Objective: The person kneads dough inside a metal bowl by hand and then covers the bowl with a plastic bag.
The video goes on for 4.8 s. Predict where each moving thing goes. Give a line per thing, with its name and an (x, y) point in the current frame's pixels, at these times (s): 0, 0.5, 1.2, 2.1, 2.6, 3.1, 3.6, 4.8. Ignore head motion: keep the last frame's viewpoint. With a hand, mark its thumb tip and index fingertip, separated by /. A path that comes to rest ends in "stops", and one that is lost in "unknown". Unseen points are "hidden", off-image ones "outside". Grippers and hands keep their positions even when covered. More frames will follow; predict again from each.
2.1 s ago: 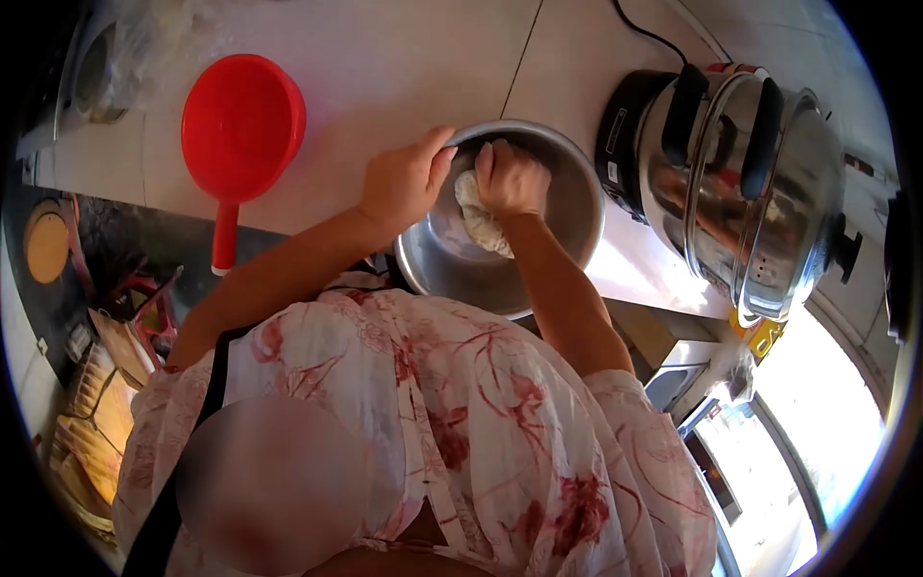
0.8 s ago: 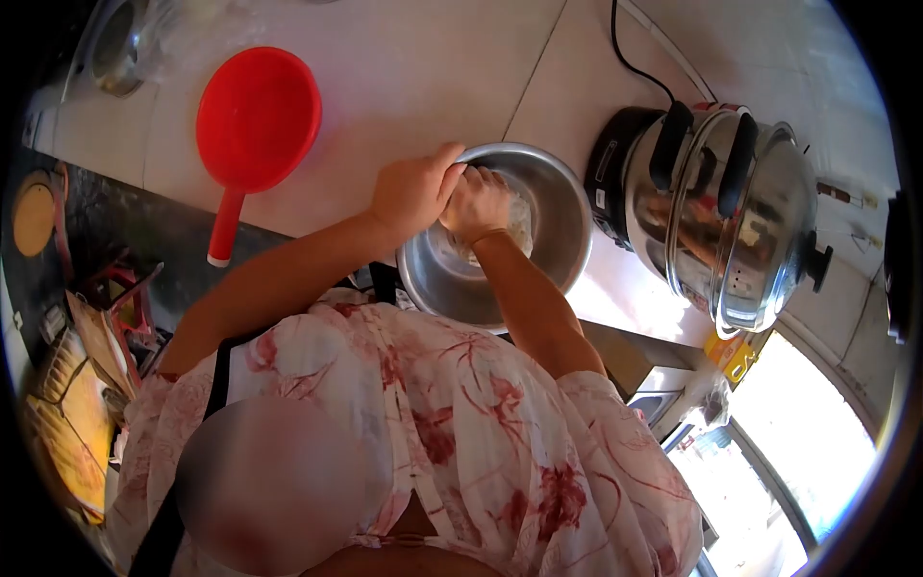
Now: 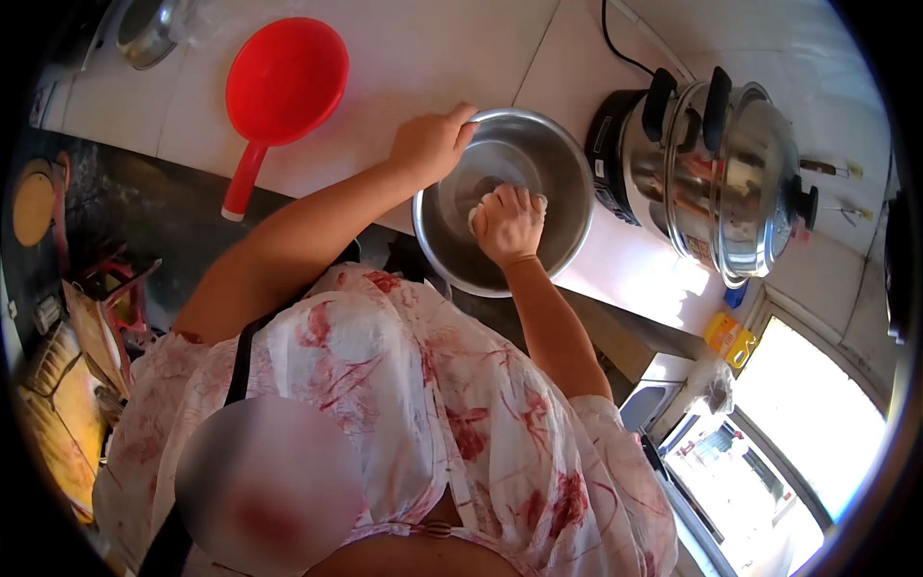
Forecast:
lump of white dough: (505, 216) (503, 197) (486, 207) (499, 205) (481, 207) (495, 197) (497, 192) (478, 184)
steel mixing bowl: (502, 202) (504, 191) (503, 205) (508, 196) (492, 199) (500, 204) (489, 193) (473, 188)
left hand: (474, 124)/(467, 115) (476, 129)/(471, 119) (473, 127)/(467, 114) (473, 130)/(471, 118) (469, 115)/(465, 98) (501, 161)/(485, 162) (505, 136)/(495, 139) (505, 137)/(490, 144)
right hand: (481, 206)/(490, 210) (474, 171)/(482, 177) (478, 162)/(485, 171) (485, 172)/(490, 179) (482, 158)/(485, 165) (562, 220)/(585, 206) (551, 227)/(567, 205) (534, 222)/(550, 199)

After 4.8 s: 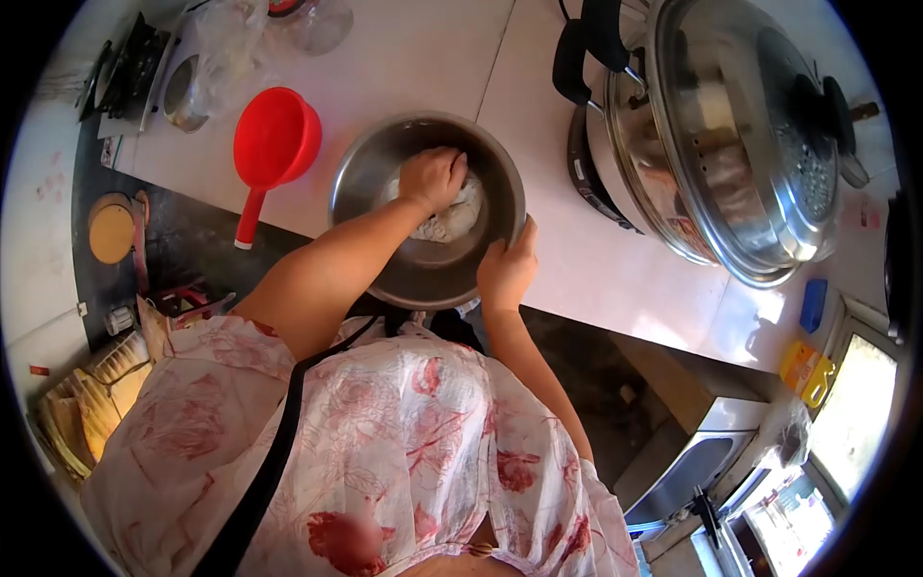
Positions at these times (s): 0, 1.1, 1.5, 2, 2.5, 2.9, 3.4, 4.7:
lump of white dough: (446, 208) (431, 239) (450, 211) (452, 207) (448, 220) (435, 242) (436, 240) hidden
steel mixing bowl: (427, 211) (428, 199) (424, 202) (424, 205) (427, 199) (421, 203) (419, 205) (464, 198)
left hand: (464, 156)/(455, 166) (463, 211)/(456, 212) (473, 184)/(467, 184) (482, 151)/(469, 163) (469, 155)/(463, 171) (449, 222)/(447, 220) (452, 226)/(455, 215) (533, 258)/(544, 243)
right hand: (503, 240)/(520, 214) (505, 234)/(522, 207) (503, 235)/(518, 206) (503, 237)/(519, 208) (505, 235)/(523, 209) (502, 228)/(519, 202) (496, 228)/(515, 201) (204, 280)/(198, 276)

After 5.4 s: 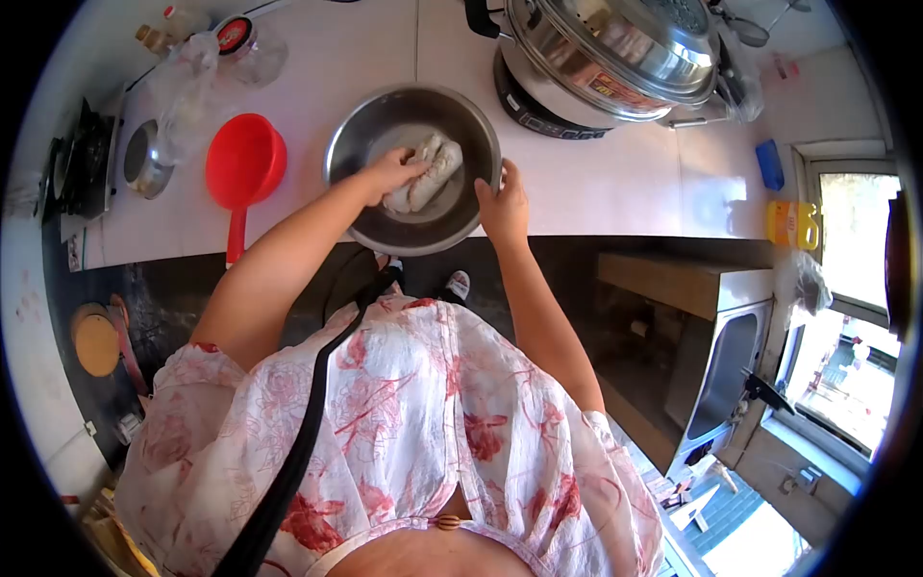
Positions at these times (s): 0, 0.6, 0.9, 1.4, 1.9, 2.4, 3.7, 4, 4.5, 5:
lump of white dough: (425, 173) (412, 192) (416, 197) (411, 188) (416, 185) (417, 188) (428, 192) (425, 185) stops
steel mixing bowl: (412, 169) (408, 176) (404, 183) (407, 189) (409, 184) (407, 180) (395, 184) (395, 185) (395, 178) (402, 173)
left hand: (432, 164)/(421, 163) (420, 153)/(404, 144) (431, 138)/(419, 149) (453, 137)/(443, 148) (402, 138)/(399, 146) (410, 133)/(404, 145) (436, 178)/(433, 169) (434, 151)/(429, 153) (399, 122)/(402, 120) (312, 183)/(296, 178)
right hand: (481, 181)/(503, 163) (486, 167)/(497, 144) (481, 167)/(489, 140) (483, 170)/(490, 143) (482, 169)/(493, 140) (480, 171)/(493, 144) (472, 164)/(481, 135) (471, 163)/(479, 134) (495, 172)/(500, 157) (474, 173)/(473, 171)

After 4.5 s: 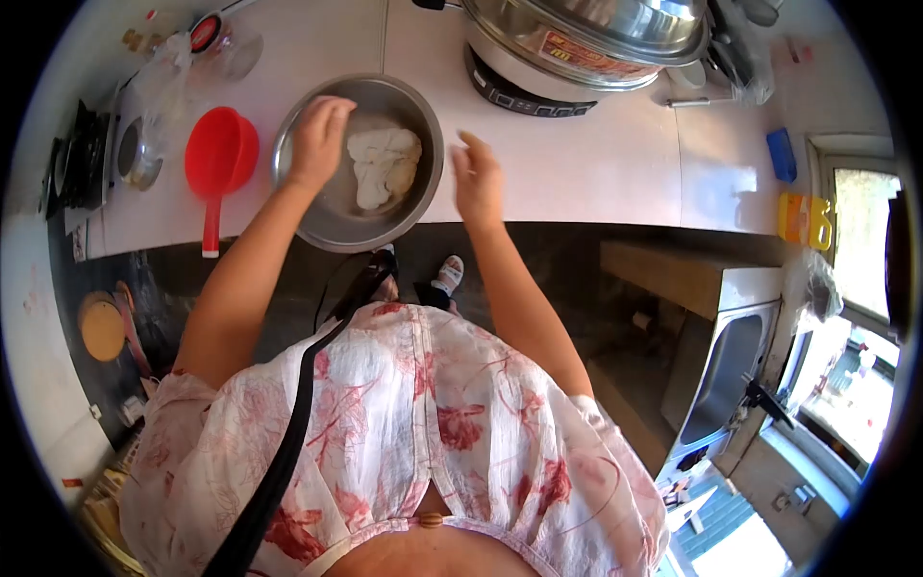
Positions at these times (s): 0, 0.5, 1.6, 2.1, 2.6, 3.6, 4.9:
lump of white dough: (384, 164) (384, 164) (371, 165) (360, 187) (363, 171) (351, 178) (354, 146)
steel mixing bowl: (358, 163) (353, 165) (336, 159) (344, 165) (329, 160) (336, 162) (320, 144)
left hand: (343, 107)/(350, 105) (277, 172)/(263, 167) (288, 145)/(283, 135) stops
right hand: (454, 154)/(460, 138) (422, 156)/(423, 154) (349, 136)/(368, 133) (335, 155)/(359, 155) (336, 169)/(343, 162) (318, 136)/(339, 143) (326, 137)/(336, 137)

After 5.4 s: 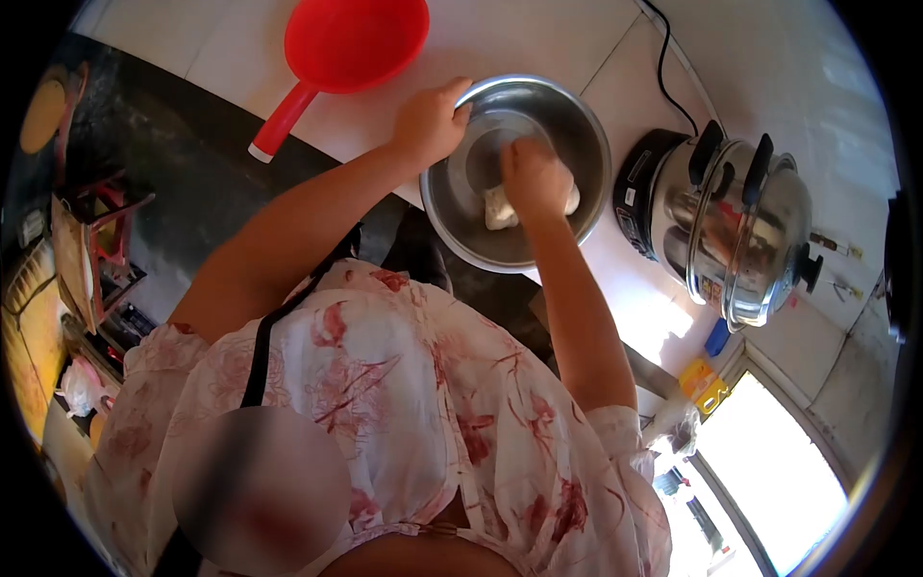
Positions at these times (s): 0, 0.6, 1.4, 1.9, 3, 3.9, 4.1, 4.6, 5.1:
lump of white dough: (525, 202) (527, 179) (515, 175) (532, 213) hidden hidden hidden (492, 202) (492, 207)
left hand: (469, 105)/(468, 85) (466, 111)/(467, 93) (464, 108)/(464, 88) (465, 107)/(463, 92) (470, 109)/(468, 90) (470, 116)/(471, 97) (470, 116)/(469, 97) (475, 116)/(473, 100) (485, 121)/(483, 107)
right hand: (505, 147)/(514, 160) (482, 163)/(492, 167) (485, 120)/(495, 132) (490, 205)/(500, 193) (484, 174)/(530, 175) (475, 132)/(487, 138) (472, 131)/(484, 141) (478, 188)/(502, 160) (483, 173)/(494, 174)

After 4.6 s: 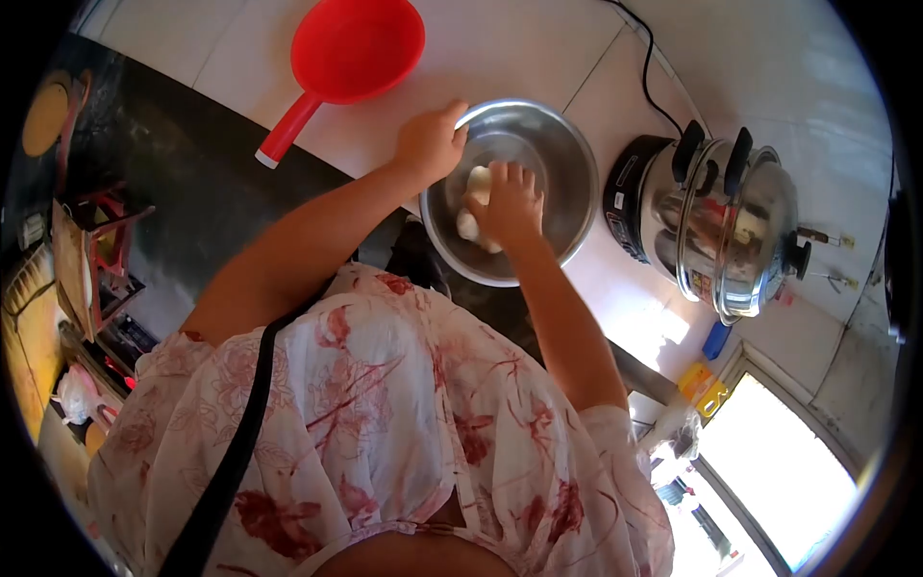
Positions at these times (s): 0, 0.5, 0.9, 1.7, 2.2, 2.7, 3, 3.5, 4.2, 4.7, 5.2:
lump of white dough: (486, 208) (485, 213) (499, 218) (493, 200) (492, 201) (486, 197) (488, 197) (495, 198) (475, 213) (477, 210) (491, 227)
left hand: (468, 125)/(466, 111) (478, 130)/(476, 117) (477, 128)/(474, 114) (482, 129)/(480, 128) (465, 137)/(467, 121) (480, 128)/(476, 119) (478, 126)/(474, 115) (479, 127)/(474, 112) (480, 137)/(474, 128) (483, 135)/(478, 123) (483, 134)/(479, 120)
right hand: (472, 195)/(495, 168) (476, 180)/(487, 182) (463, 201)/(486, 200) (467, 181)/(482, 159) (464, 165)/(477, 142) (472, 152)/(481, 161) (473, 149)/(481, 155) (541, 128)/(517, 141) (464, 169)/(469, 178) (469, 156)/(473, 165) (473, 214)/(486, 218)

